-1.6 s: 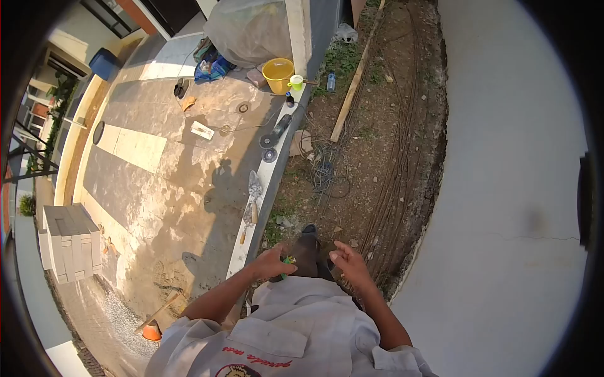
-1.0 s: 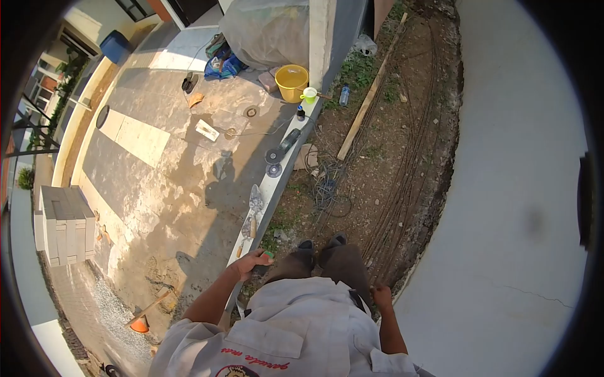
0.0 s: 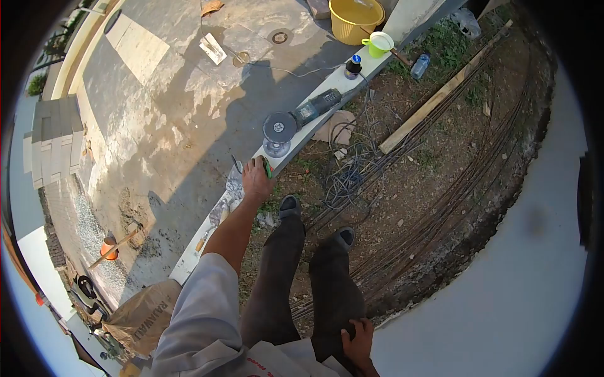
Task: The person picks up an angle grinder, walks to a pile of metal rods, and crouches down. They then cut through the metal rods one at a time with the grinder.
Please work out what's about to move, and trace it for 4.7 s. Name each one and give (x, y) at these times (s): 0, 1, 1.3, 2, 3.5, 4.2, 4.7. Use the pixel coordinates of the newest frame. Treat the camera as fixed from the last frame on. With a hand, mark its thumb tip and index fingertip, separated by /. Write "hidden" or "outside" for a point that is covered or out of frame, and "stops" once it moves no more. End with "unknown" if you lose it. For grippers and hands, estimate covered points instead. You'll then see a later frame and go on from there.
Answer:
teal corded angle grinder: (302, 114) (304, 118) (317, 136) (468, 329) outside outside outside
left hand: (273, 181)/(261, 159) (275, 290)/(252, 270) (274, 289)/(253, 268) (237, 264)/(235, 244) unknown
right hand: (344, 332)/(353, 322) (316, 114)/(307, 103) (327, 153)/(330, 133) (451, 337)/(460, 330) outside outside outside

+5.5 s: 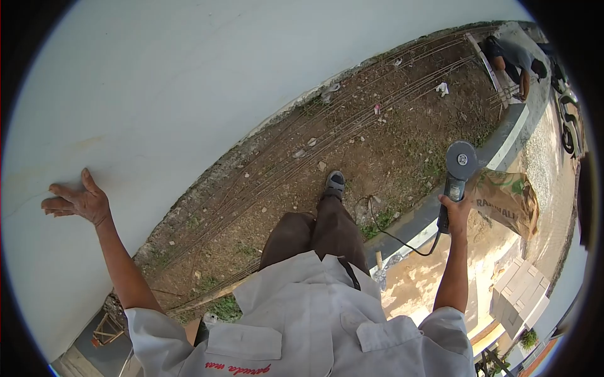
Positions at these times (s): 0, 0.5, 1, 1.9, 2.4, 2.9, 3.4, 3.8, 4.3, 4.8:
teal corded angle grinder: (455, 185) (450, 192) (424, 225) (338, 148) (317, 139) (316, 134) (325, 145) (325, 142) (314, 138) (314, 137)
left hand: (88, 165)/(49, 185) (212, 217)/(201, 200) (291, 271)/(288, 268) (271, 157)/(265, 149) (260, 164)/(257, 160) (260, 160)/(259, 161) (260, 161)/(256, 160) (263, 158)/(257, 155) (304, 161)/(302, 155) (306, 161)/(300, 155)
right hand: (442, 197)/(449, 193) (438, 203)/(447, 196) (406, 238)/(432, 228) (333, 156)/(337, 152) (318, 151)/(321, 149) (314, 150)/(315, 150) (321, 150)/(325, 146) (319, 146)/(324, 143) (308, 138)/(312, 136) (309, 138)/(312, 138)

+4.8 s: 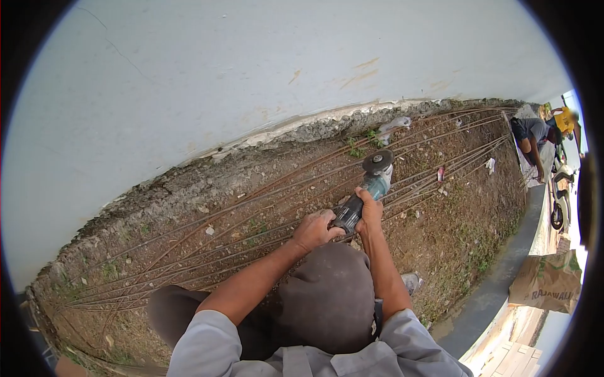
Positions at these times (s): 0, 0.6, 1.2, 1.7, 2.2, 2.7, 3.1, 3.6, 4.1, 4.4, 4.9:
teal corded angle grinder: (370, 189) (365, 197) (351, 204) (352, 204) (351, 198) stops
left hand: (344, 233)/(331, 219) (276, 204)/(263, 193) (279, 200)/(269, 205) stops
right hand: (358, 189)/(361, 191) (358, 211)/(364, 200) (348, 224)/(356, 211) (347, 225)/(355, 210) (348, 218)/(354, 205) (347, 217)/(353, 203) (347, 215)/(353, 202) (348, 214)/(354, 197) (346, 214)/(354, 198) (347, 215)/(361, 196) (347, 216)/(354, 200)

